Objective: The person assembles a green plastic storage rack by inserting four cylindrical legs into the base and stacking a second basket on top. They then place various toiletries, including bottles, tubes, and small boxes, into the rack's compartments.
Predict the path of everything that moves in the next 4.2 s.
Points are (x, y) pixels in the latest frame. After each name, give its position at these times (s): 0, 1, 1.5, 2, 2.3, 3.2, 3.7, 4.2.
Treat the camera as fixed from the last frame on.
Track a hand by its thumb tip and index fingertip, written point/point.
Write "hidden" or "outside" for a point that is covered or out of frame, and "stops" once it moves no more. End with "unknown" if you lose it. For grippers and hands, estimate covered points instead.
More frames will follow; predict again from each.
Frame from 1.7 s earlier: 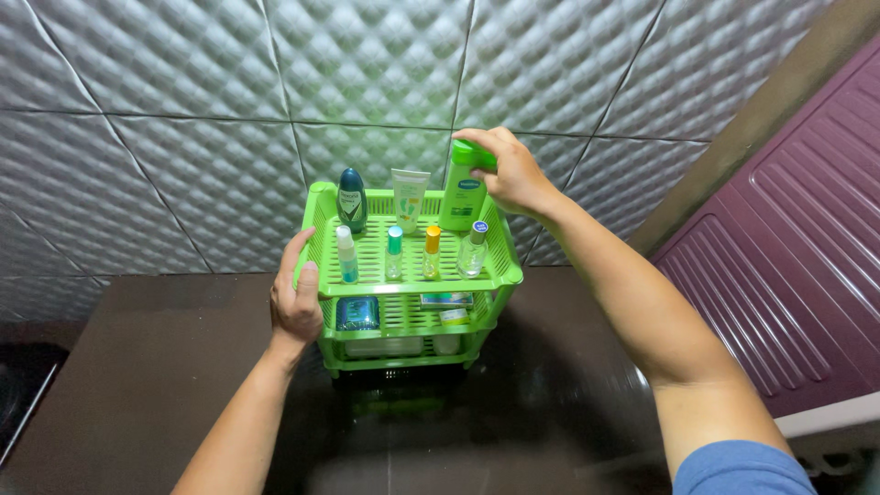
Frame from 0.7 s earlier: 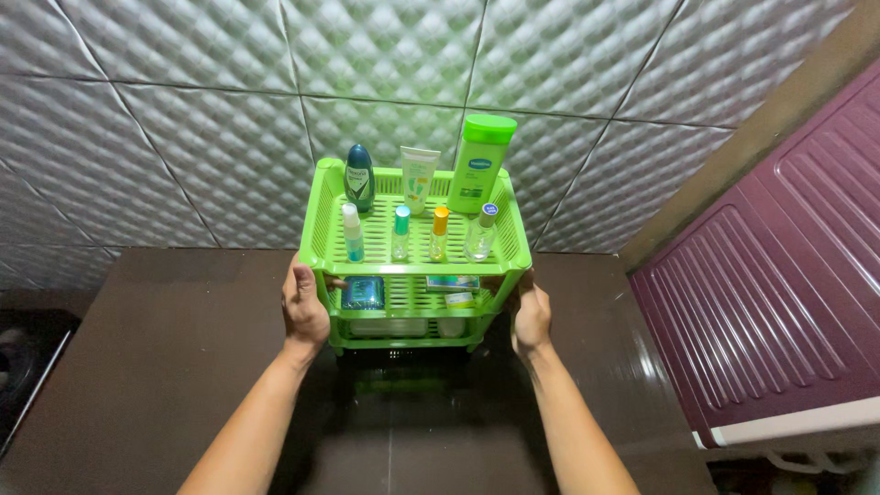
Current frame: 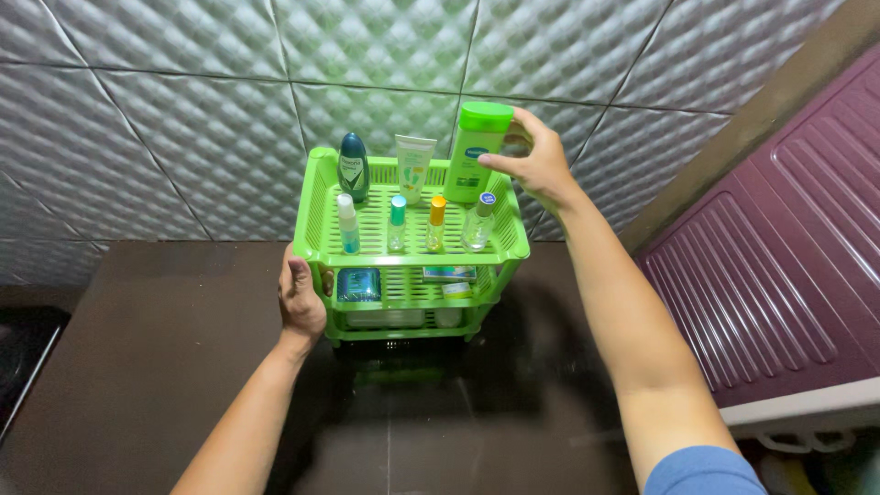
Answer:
green lotion bottle: (476, 153) (576, 227) (593, 225) (591, 217) (591, 217) (592, 159) stops
white cream tube: (414, 166) (414, 166) (414, 166) (414, 166) (414, 166) (414, 166) (449, 101) (554, 213)
right hand: (484, 162)/(495, 117) (578, 232)/(586, 216) (597, 231)/(599, 216) (586, 225)/(597, 210) (577, 218)/(606, 204) (500, 130)/(503, 102) (488, 81)/(482, 65) (564, 200)/(565, 188)

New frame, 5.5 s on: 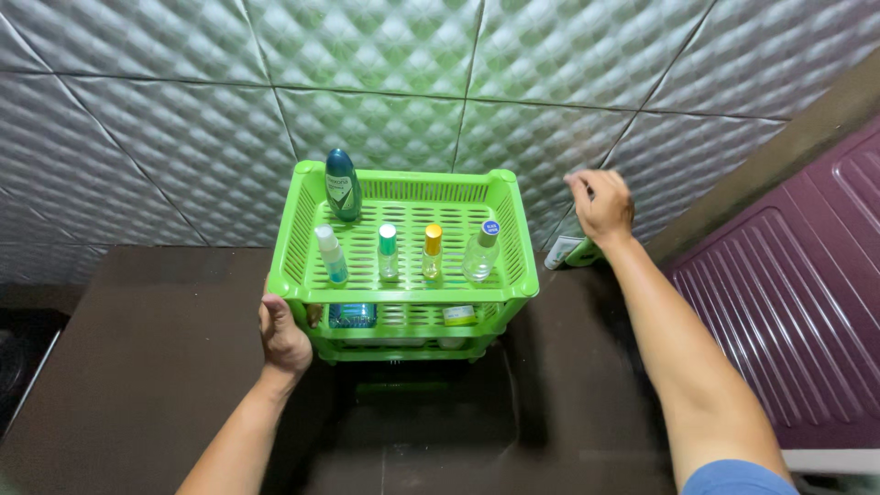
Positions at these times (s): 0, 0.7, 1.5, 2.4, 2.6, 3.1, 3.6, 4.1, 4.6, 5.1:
dark blue roll-on deodorant: (342, 186) (341, 174) (542, 248) stops
clear bottle with blue-topped cap: (481, 253) (481, 253) (481, 253) (481, 253) (481, 253) (481, 253) (598, 190) (621, 283) (610, 280) (612, 272)
left hand: (267, 300)/(302, 267) (261, 303)/(303, 272) (270, 300)/(310, 287) (270, 300)/(308, 283) (270, 300)/(308, 283) (268, 297)/(307, 276) (270, 298)/(307, 277) (275, 298)/(317, 297) stops
right hand: (566, 179)/(571, 178) (344, 181)/(330, 148) (549, 250)/(546, 231) (540, 243)/(530, 233) (542, 236)/(538, 218) (485, 267)/(483, 210) (585, 207)/(601, 177) (607, 282)/(623, 273) (595, 281)/(614, 271) (596, 273)/(615, 264)

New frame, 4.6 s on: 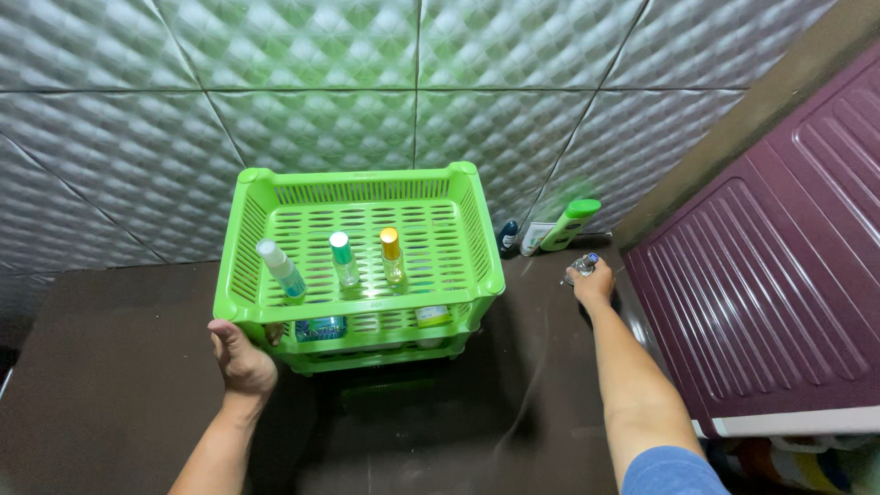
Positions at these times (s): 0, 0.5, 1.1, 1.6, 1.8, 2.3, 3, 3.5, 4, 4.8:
small bottle with orange cap: (392, 257) (392, 257) (392, 257) (388, 252) (518, 165) (559, 267) (551, 259) (548, 263) stops
small bottle with teal cap: (344, 260) (344, 260) (344, 260) (344, 260) (344, 260) (344, 260) (344, 260) (344, 260) (344, 260) (610, 267)
left hand: (215, 328)/(266, 317) (216, 333)/(264, 318) (215, 328)/(267, 314) (208, 327)/(258, 303) (208, 328)/(255, 298) (211, 328)/(267, 321) (214, 328)/(269, 323) (210, 328)/(266, 319) (210, 326)/(264, 307) (218, 328)/(267, 306)
right hand: (567, 269)/(584, 257) (567, 261)/(585, 250) (550, 218)/(565, 192) (377, 269)/(379, 238) (498, 190)/(506, 168) (547, 268)/(560, 267) (537, 268)/(552, 261) (528, 244)/(537, 234) (339, 295)/(338, 236) (583, 268)/(598, 259)

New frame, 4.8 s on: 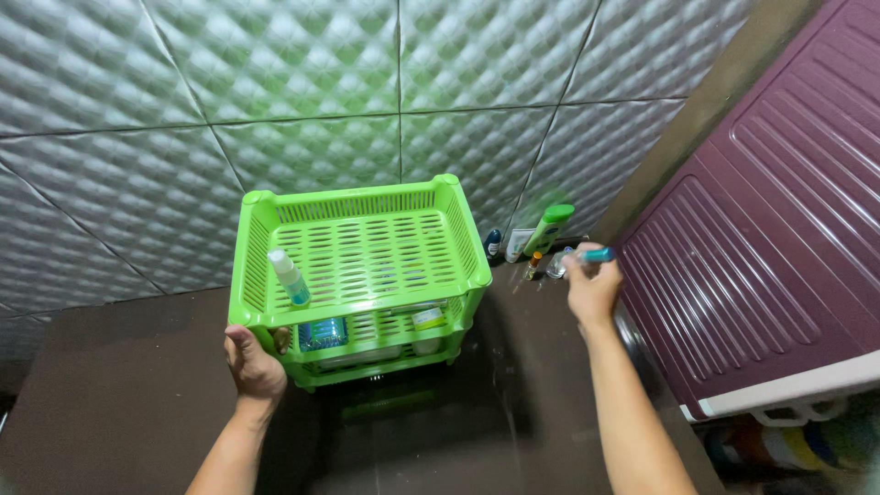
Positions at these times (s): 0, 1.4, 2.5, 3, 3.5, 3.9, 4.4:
small bottle with teal cap: (588, 257) (510, 270) stops
blue spray bottle with white cap: (289, 278) (289, 278) (296, 249) (621, 254) (505, 285) hidden hidden
right hand: (564, 259)/(577, 249) (504, 282)/(531, 273) (289, 271)/(292, 250) (598, 251)/(611, 242) (493, 293)/(502, 287) (482, 263)/(484, 266) (483, 268)/(488, 269)

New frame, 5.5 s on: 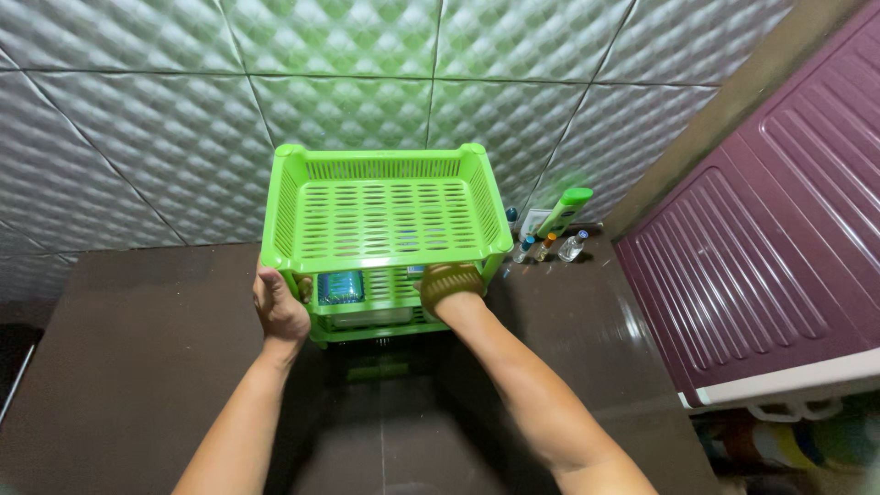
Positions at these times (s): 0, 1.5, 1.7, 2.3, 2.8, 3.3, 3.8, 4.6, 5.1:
green and white box: hidden hidden hidden hidden hidden hidden (428, 309) (564, 288) (565, 292)
right hand: (413, 281)/(434, 263) (566, 318)/(589, 313) (563, 314)/(584, 311) (561, 302)/(592, 289) (408, 268)/(426, 243) (396, 255)/(417, 243) (412, 328)/(431, 289) (549, 299)/(567, 278) (548, 303)/(566, 282)

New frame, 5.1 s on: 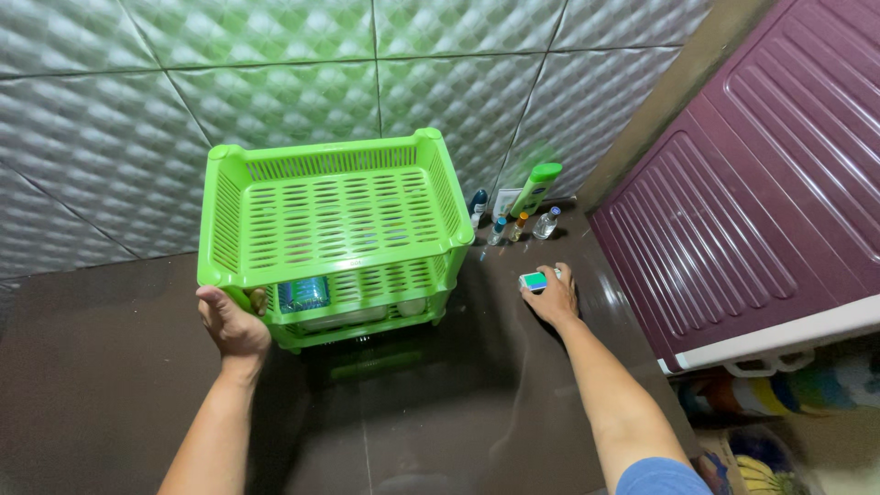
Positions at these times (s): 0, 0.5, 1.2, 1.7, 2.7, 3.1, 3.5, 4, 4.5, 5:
blue and white box: hidden hidden hidden (383, 344) (533, 256) (534, 259) (521, 259) stops
translucent blue plastic case: (303, 293) (303, 293) (303, 293) (303, 293) (303, 293) (303, 293) (303, 293) (291, 295) (307, 297) (417, 344)
right hand: (523, 291)/(540, 269) (424, 324)/(425, 309) (384, 238)/(393, 221) (385, 368)/(397, 320) (523, 267)/(540, 241) (531, 254)/(550, 242) (372, 317)/(371, 300) (271, 311)/(296, 286) (310, 297)/(331, 264) (433, 342)/(441, 312)

